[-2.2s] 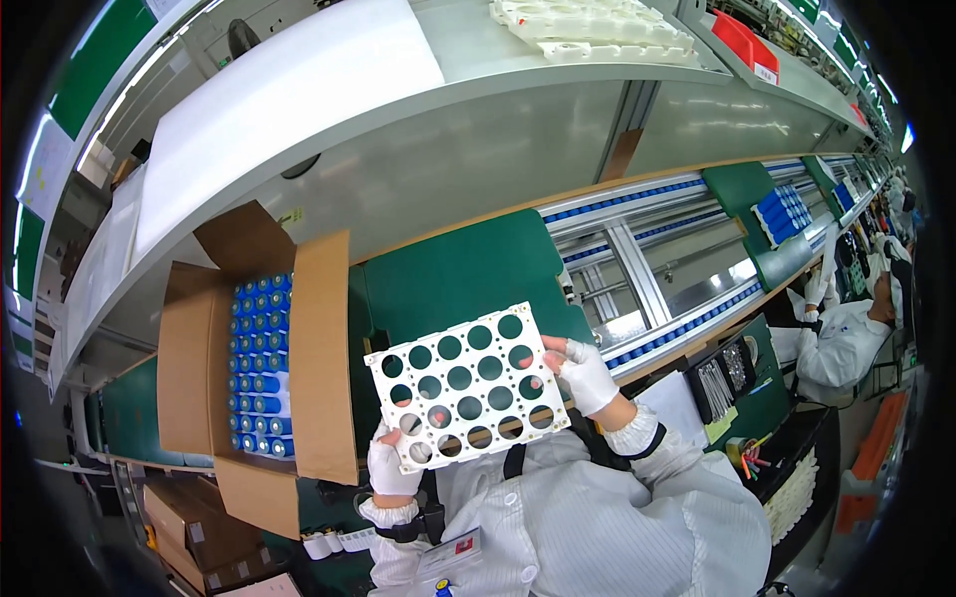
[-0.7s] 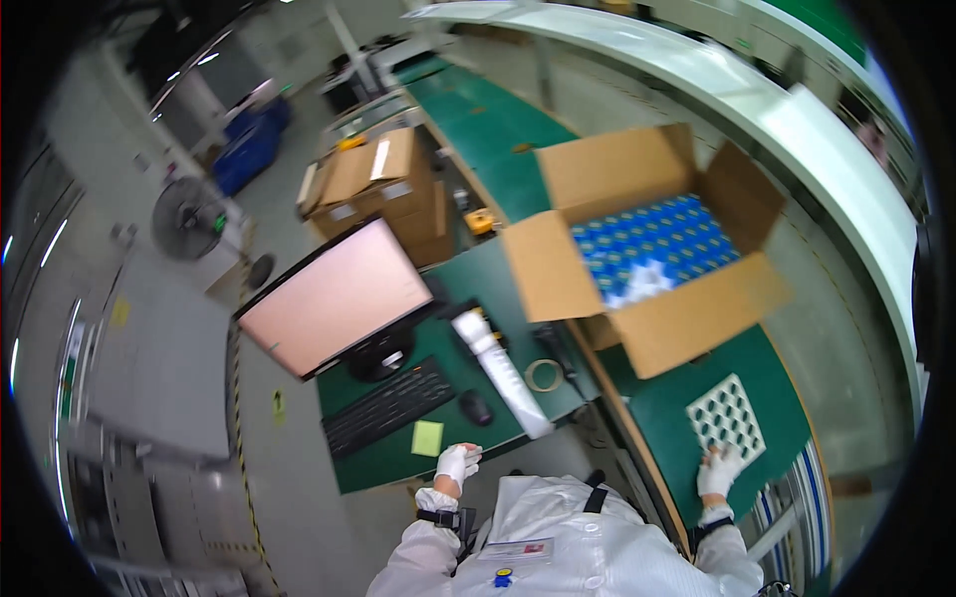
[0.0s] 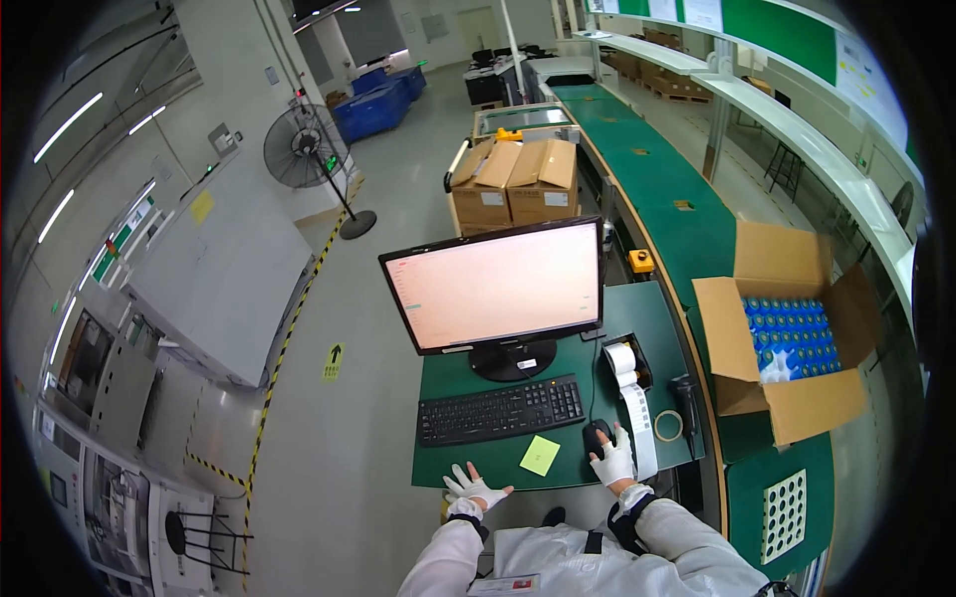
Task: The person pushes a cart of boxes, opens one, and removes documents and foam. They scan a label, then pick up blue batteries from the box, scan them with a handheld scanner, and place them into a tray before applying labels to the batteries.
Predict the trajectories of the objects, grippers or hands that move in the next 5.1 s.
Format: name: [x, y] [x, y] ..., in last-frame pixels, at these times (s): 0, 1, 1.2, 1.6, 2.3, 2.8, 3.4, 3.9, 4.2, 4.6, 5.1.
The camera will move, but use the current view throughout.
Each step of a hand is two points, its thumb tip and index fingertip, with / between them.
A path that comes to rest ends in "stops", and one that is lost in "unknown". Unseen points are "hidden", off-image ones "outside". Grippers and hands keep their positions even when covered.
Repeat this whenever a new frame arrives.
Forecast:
black handheld barcode scanner: [684, 400] [684, 400] [684, 400] [684, 400] [684, 400] [687, 399] [665, 444] [690, 427] [698, 417] stops
right hand: [593, 457]/[600, 433] [602, 446]/[599, 425] [603, 446]/[599, 425] [603, 447]/[600, 426] [612, 449]/[616, 428] [681, 419]/[698, 404] [661, 457]/[668, 457] [680, 438]/[684, 436] [689, 427]/[694, 424] [688, 427]/[708, 416] [695, 436]/[712, 420]

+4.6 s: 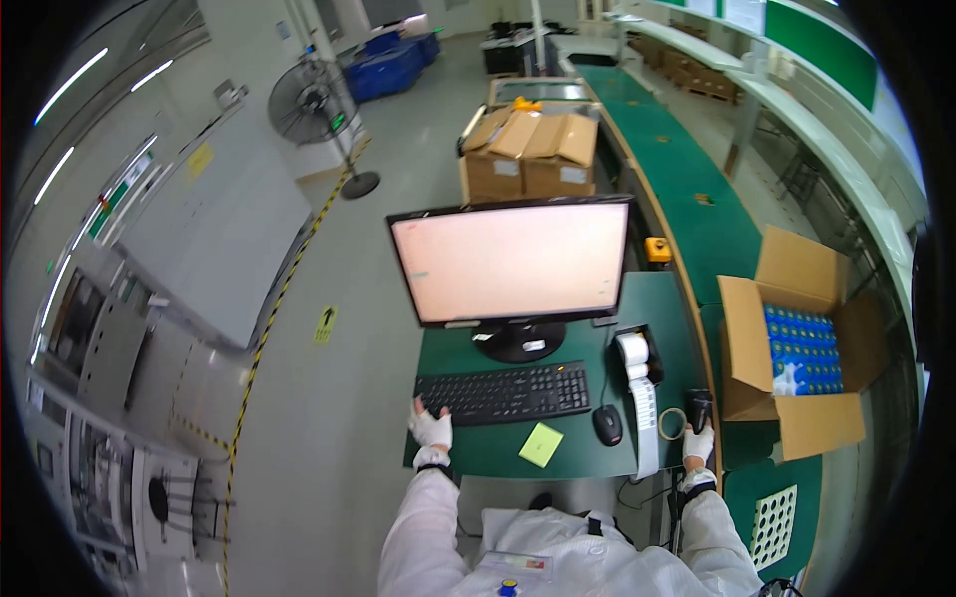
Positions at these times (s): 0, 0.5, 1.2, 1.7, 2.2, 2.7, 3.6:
black handheld barcode scanner: [698, 410] [702, 414] [705, 467] [744, 588] [752, 582] [773, 581] [773, 581]
left hand: [444, 411]/[418, 398] [450, 407]/[425, 393] [473, 427]/[475, 423] [734, 491]/[738, 489] [757, 412]/[745, 381] [770, 437]/[763, 427] [766, 401]/[760, 374]
right hand: [687, 426]/[708, 416] [692, 435]/[710, 421] [688, 491]/[702, 482] [722, 585]/[726, 592] [730, 581]/[739, 592] [780, 481]/[796, 464] [782, 509]/[785, 502]

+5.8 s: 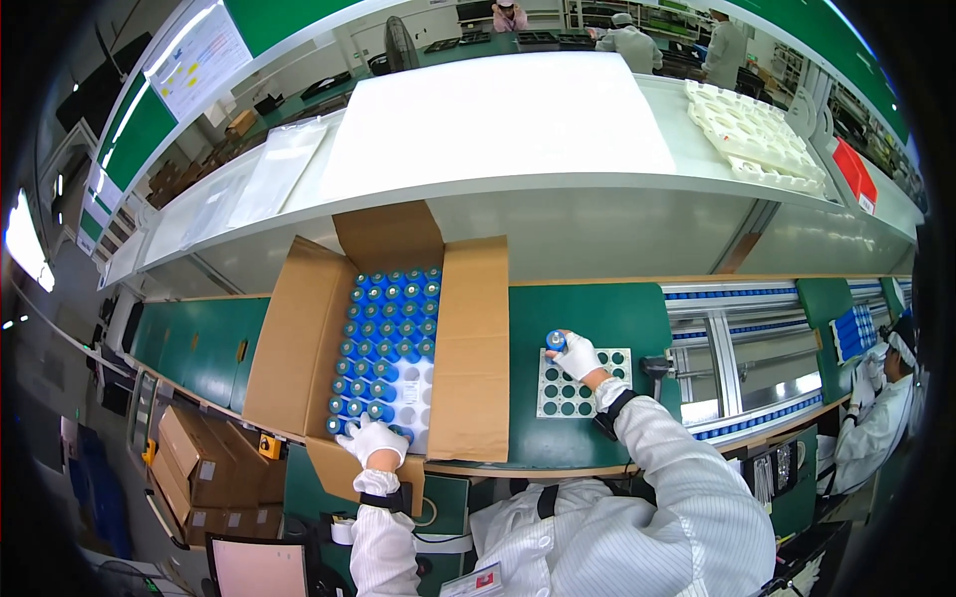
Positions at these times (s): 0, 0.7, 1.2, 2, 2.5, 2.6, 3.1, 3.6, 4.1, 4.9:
blue cylindrical battery: [354, 428] [372, 432] [459, 444] [599, 340] [596, 345] stops
blue cylindrical battery: hidden hidden hidden hidden [349, 371] [351, 367] [345, 366] [348, 366] [529, 419] [634, 350]
left hand: [406, 440]/[380, 429] [346, 441]/[338, 432] [415, 455]/[438, 440] [366, 382]/[357, 383] [386, 378]/[363, 364] [395, 377]/[370, 361] [378, 379]/[362, 374] [335, 375]/[322, 366] [480, 436]/[496, 418] [550, 423]/[552, 402]
right hand: [545, 353]/[555, 334] [582, 397]/[590, 369] [484, 459]/[480, 413] [590, 347]/[601, 328] [586, 357]/[592, 335] [589, 357]/[596, 335] [577, 357]/[587, 334] [581, 356]/[596, 331] [548, 436]/[551, 388] [624, 357]/[635, 339]

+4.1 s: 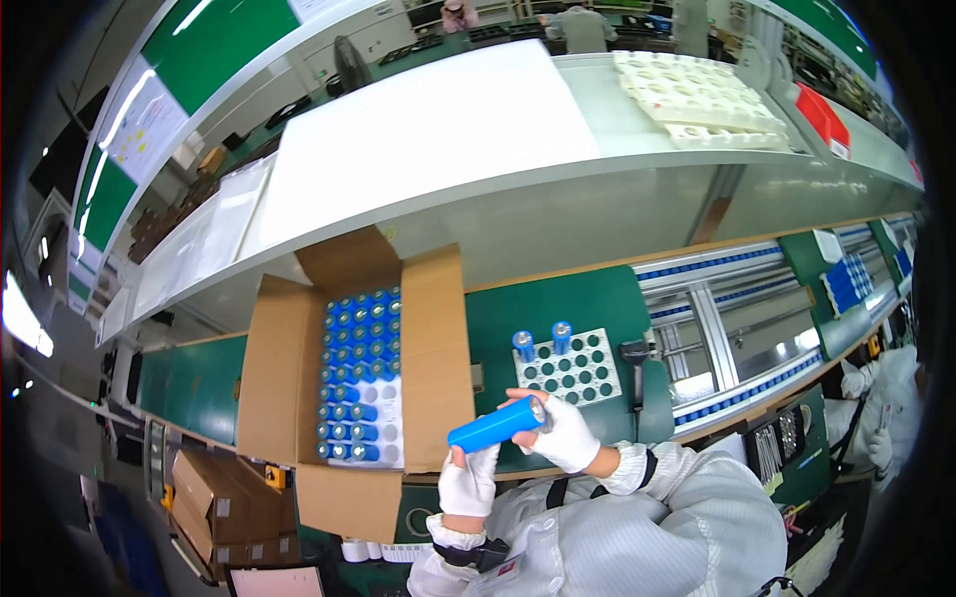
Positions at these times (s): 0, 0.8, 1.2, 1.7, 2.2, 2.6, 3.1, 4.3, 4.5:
blue cylindrical battery: [496, 425] [609, 339] [602, 334] stops
blue cylindrical battery: hidden hidden hidden hidden [347, 393] [352, 389] [381, 416] [543, 357] [535, 358]
left hand: [448, 446]/[467, 427] [536, 421]/[535, 399] [536, 417]/[532, 397] [532, 461]/[530, 439] [363, 404]/[346, 395] [372, 407]/[351, 402] [347, 429]/[362, 419] [376, 439]/[358, 420] [375, 439]/[354, 418]
right hand: [513, 442]/[513, 393] [599, 348]/[609, 328] [594, 343]/[601, 323] [588, 339]/[594, 316] [611, 357]/[615, 332] [612, 384]/[613, 369] [518, 439]/[510, 402] [527, 366]/[545, 355] [521, 367]/[542, 358]

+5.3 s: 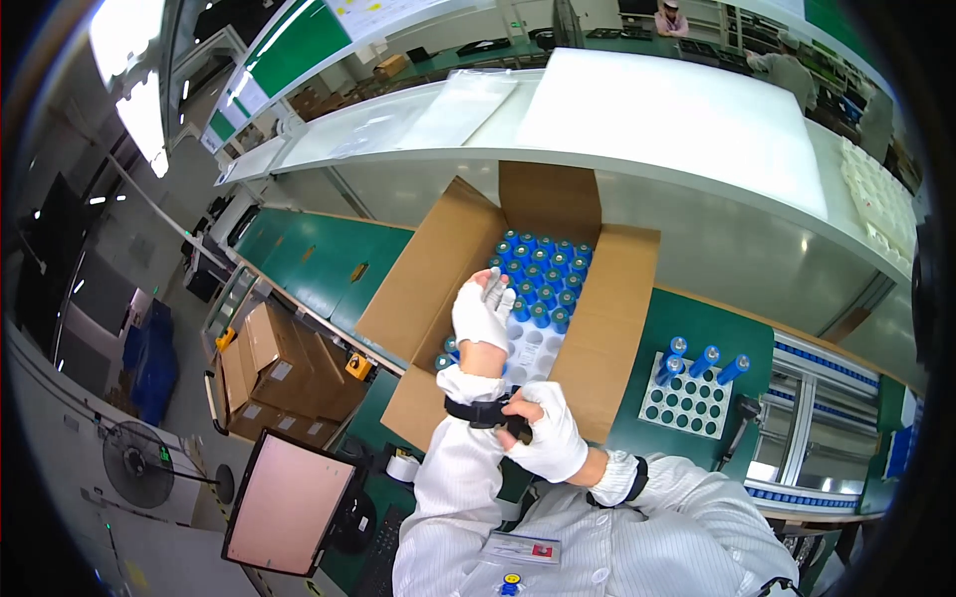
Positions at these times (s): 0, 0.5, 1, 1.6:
left hand: [474, 279]/[486, 272] [508, 285]/[513, 280] [454, 294]/[457, 302] [286, 577]/outside
right hand: [504, 432]/[507, 410] [513, 445]/[508, 428] [557, 448]/[529, 433] [510, 546]/[480, 515]

